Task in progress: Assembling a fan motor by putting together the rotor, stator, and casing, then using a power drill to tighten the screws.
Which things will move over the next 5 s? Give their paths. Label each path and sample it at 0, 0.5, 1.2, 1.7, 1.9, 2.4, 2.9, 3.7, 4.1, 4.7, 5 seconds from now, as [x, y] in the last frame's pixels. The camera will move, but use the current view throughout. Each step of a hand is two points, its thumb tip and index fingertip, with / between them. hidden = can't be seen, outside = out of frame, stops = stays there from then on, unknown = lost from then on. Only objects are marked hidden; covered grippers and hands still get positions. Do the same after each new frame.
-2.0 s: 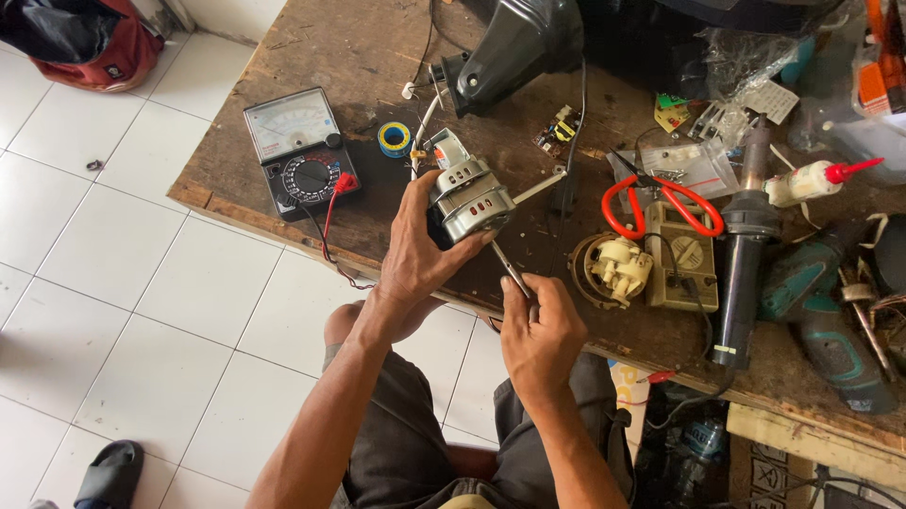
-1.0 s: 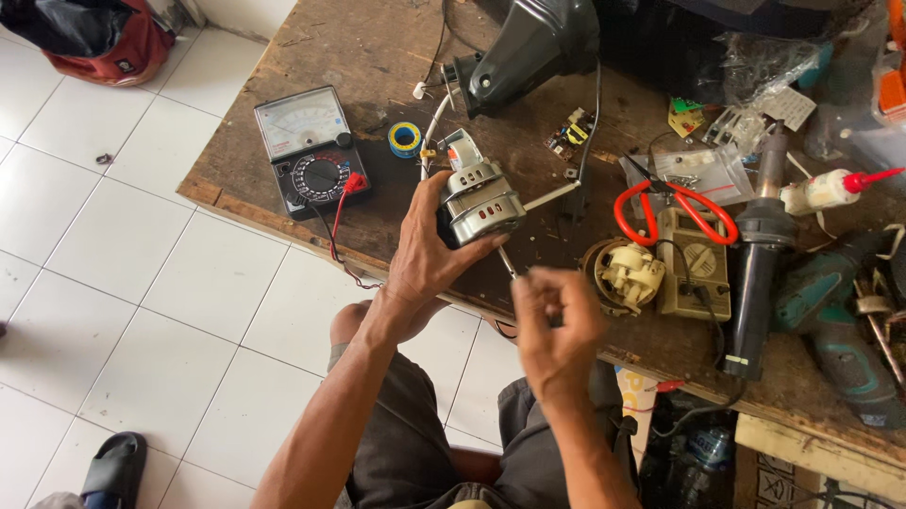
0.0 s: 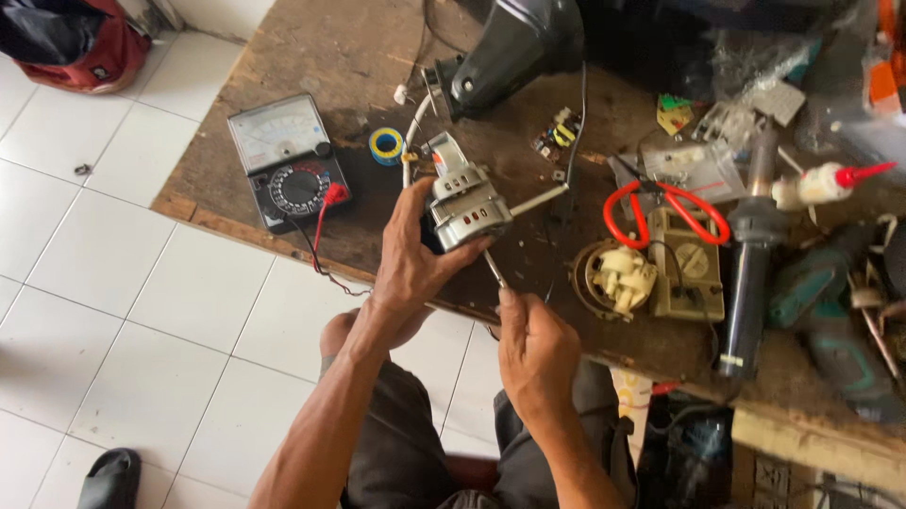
silver front motor casing with rotor and shaft: [473, 222] [473, 222] [464, 210] [464, 208] [464, 207] [464, 207] [462, 206] [465, 209] [469, 210] [472, 220] [500, 253]
left hand: [489, 250]/[441, 180] [488, 248]/[440, 180] [480, 233]/[425, 170] [480, 232]/[426, 170] [480, 229]/[426, 170] [478, 230]/[425, 171] [475, 230]/[420, 171] [481, 232]/[426, 166] [428, 200]/[428, 168] [435, 188]/[429, 168] [434, 186]/[429, 167]
right hand: [504, 294]/[502, 313] [508, 290]/[507, 298] [512, 273]/[497, 298] [518, 267]/[499, 303] [510, 271]/[500, 292] [507, 272]/[504, 285] [514, 270]/[495, 302] [504, 274]/[504, 288] [445, 257]/[509, 208] [445, 252]/[509, 200] [470, 285]/[540, 224]

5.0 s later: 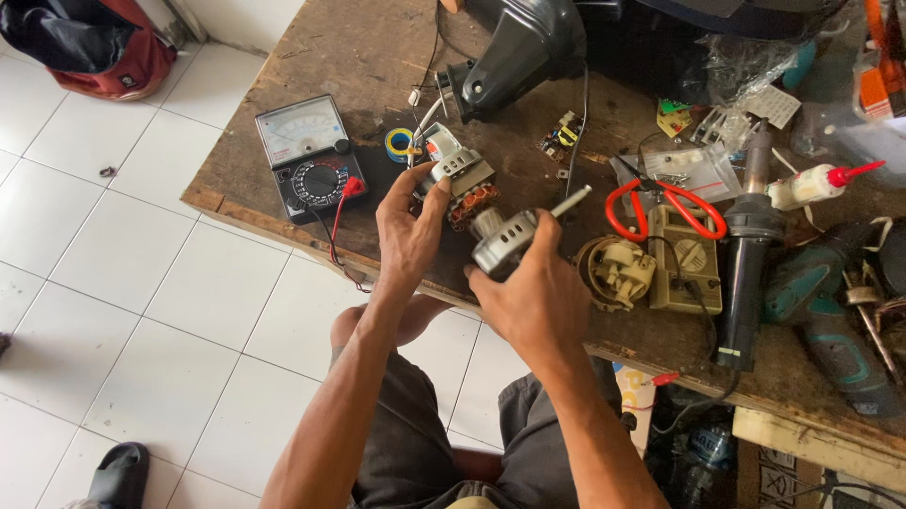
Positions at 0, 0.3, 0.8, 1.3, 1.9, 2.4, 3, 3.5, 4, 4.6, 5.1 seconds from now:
silver front motor casing with rotor and shaft: [505, 242] [539, 280] [545, 279] [527, 283] [531, 286] [530, 287] [538, 284] stops
left hand: [444, 180]/[439, 164] [445, 185]/[435, 161] [460, 210]/[427, 168] [490, 259]/[476, 208] [477, 250]/[470, 208] [477, 247]/[485, 232] [469, 240]/[460, 216] [477, 240]/[466, 220] [479, 244]/[478, 234] [481, 245]/[485, 242] [486, 260]/[501, 258]
right hand: [477, 271]/[542, 216] [503, 309]/[568, 249] [516, 316]/[554, 248] [486, 331]/[544, 244] [496, 331]/[549, 245] [490, 329]/[546, 242] [503, 324]/[560, 244] [495, 324]/[553, 241] stops

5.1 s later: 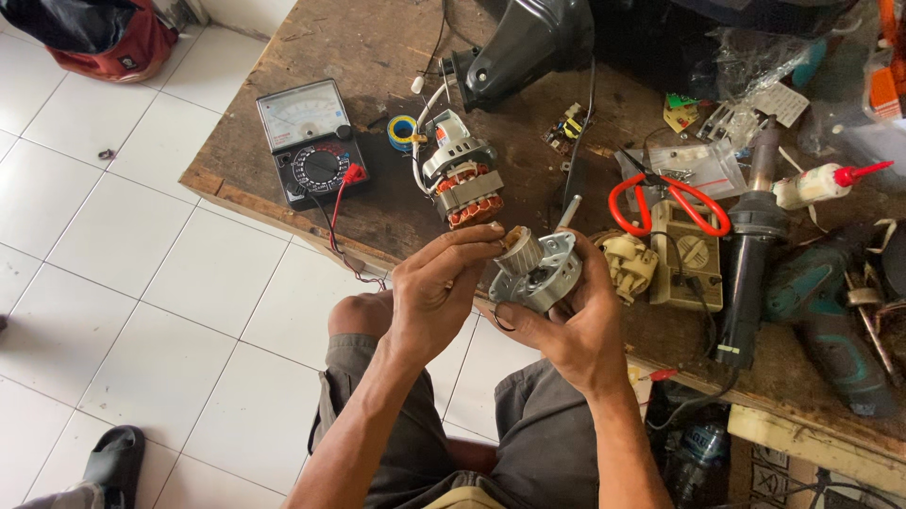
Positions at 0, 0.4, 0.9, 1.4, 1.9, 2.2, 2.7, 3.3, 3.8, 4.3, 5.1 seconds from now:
motor stator with copper windings and rear casing: [460, 165] [460, 165] [460, 165] [460, 165] [460, 165] [460, 165] [459, 167] [459, 162] [458, 164] [440, 160] [449, 169]
silver front motor casing with rotor and shaft: [538, 271] [540, 271] [549, 270] [547, 268] [541, 267] [536, 267] [524, 265] [532, 258] [523, 244] [545, 222] [549, 221]
left hand: [488, 250]/[503, 249] [480, 239]/[484, 223] [471, 241]/[477, 236] [314, 149]/[310, 150] [319, 149]/[317, 149] [308, 137]/[301, 137] [473, 220]/[423, 144] [470, 214]/[431, 148] [461, 204]/[434, 152] [433, 182]/[417, 149] [434, 148]/[442, 147]
right hand: [494, 313]/[558, 235] [501, 312]/[563, 233] [514, 309]/[574, 233] [514, 309]/[573, 234] [507, 305]/[567, 231] [504, 301]/[573, 234] [484, 298]/[552, 236] [487, 285]/[574, 225] [500, 288]/[562, 222] [526, 257]/[580, 200] [424, 219]/[476, 148]

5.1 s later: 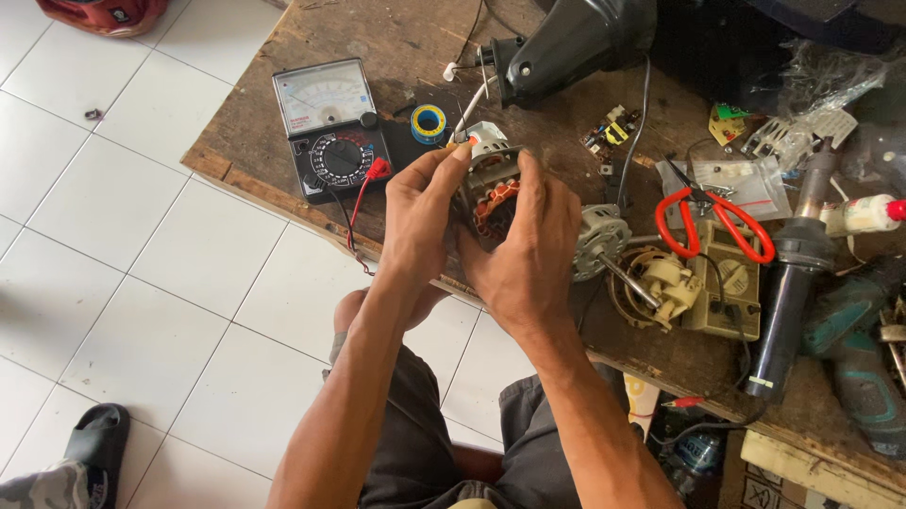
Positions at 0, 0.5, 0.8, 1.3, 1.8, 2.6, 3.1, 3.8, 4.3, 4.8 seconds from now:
silver front motor casing with rotor and shaft: [597, 240] [597, 240] [597, 240] [597, 240] [597, 240] [597, 240] [593, 246] [603, 267] [561, 272] [544, 247]
left hand: [475, 149]/[480, 147] [471, 156]/[479, 147] [465, 154]/[477, 149] [474, 157]/[483, 153] [497, 197]/[463, 153] [479, 187]/[457, 139] [480, 184]/[459, 146] [493, 190]/[467, 146] [516, 204]/[485, 152] [529, 217]/[488, 156]
right hand: [454, 224]/[524, 153] [457, 224]/[528, 152] [458, 227]/[528, 153] [454, 224]/[528, 147] [465, 214]/[538, 157] [442, 212]/[525, 165] [600, 269]/[617, 254] [612, 304]/[610, 315] [572, 307]/[572, 303] [555, 277]/[556, 279]

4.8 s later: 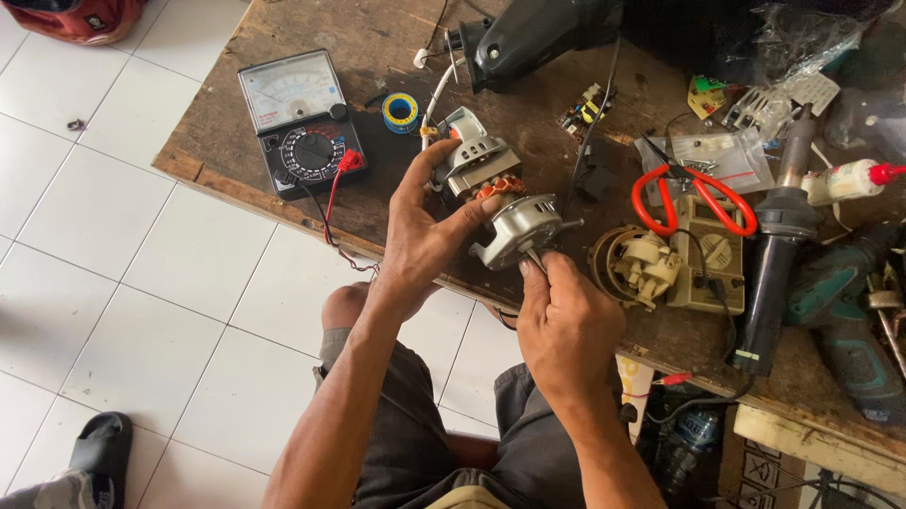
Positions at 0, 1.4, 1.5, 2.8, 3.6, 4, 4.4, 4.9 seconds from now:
silver front motor casing with rotor and shaft: [518, 230] [507, 229] [502, 228] [498, 195] [492, 197] [495, 192] stops
left hand: [500, 200]/[458, 141] [492, 212]/[469, 144] [482, 215]/[472, 153] [512, 220]/[465, 143] [508, 219]/[461, 139] [509, 215]/[458, 137] [503, 207]/[451, 133] [508, 208]/[456, 133]
right hand: [531, 260]/[534, 262] [511, 222]/[516, 237] [494, 224]/[510, 238] [534, 269]/[509, 283] [520, 268]/[521, 285] [530, 261]/[515, 286] [521, 260]/[520, 275] [527, 248]/[523, 262]

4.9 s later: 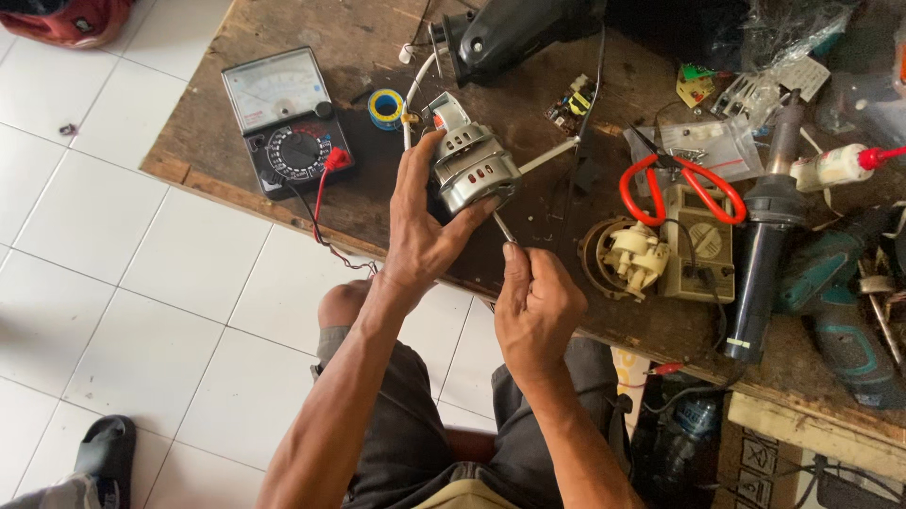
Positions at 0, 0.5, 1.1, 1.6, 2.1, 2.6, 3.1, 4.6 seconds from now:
silver front motor casing with rotor and shaft: [478, 181] [480, 186] [475, 199] [473, 200] [475, 187] [474, 194] [475, 180] [477, 178]
left hand: [494, 202]/[439, 129] [497, 210]/[447, 132] [486, 225]/[455, 140] [453, 244]/[348, 155] [441, 246]/[384, 157] [473, 225]/[434, 133] [487, 213]/[444, 131] [485, 206]/[432, 140]
right hand: [514, 242]/[511, 257] [500, 264]/[512, 263] [502, 221]/[476, 119] [485, 228]/[481, 120] [487, 219]/[476, 113] [486, 224]/[475, 117] [479, 213]/[486, 118] [518, 244]/[504, 271]

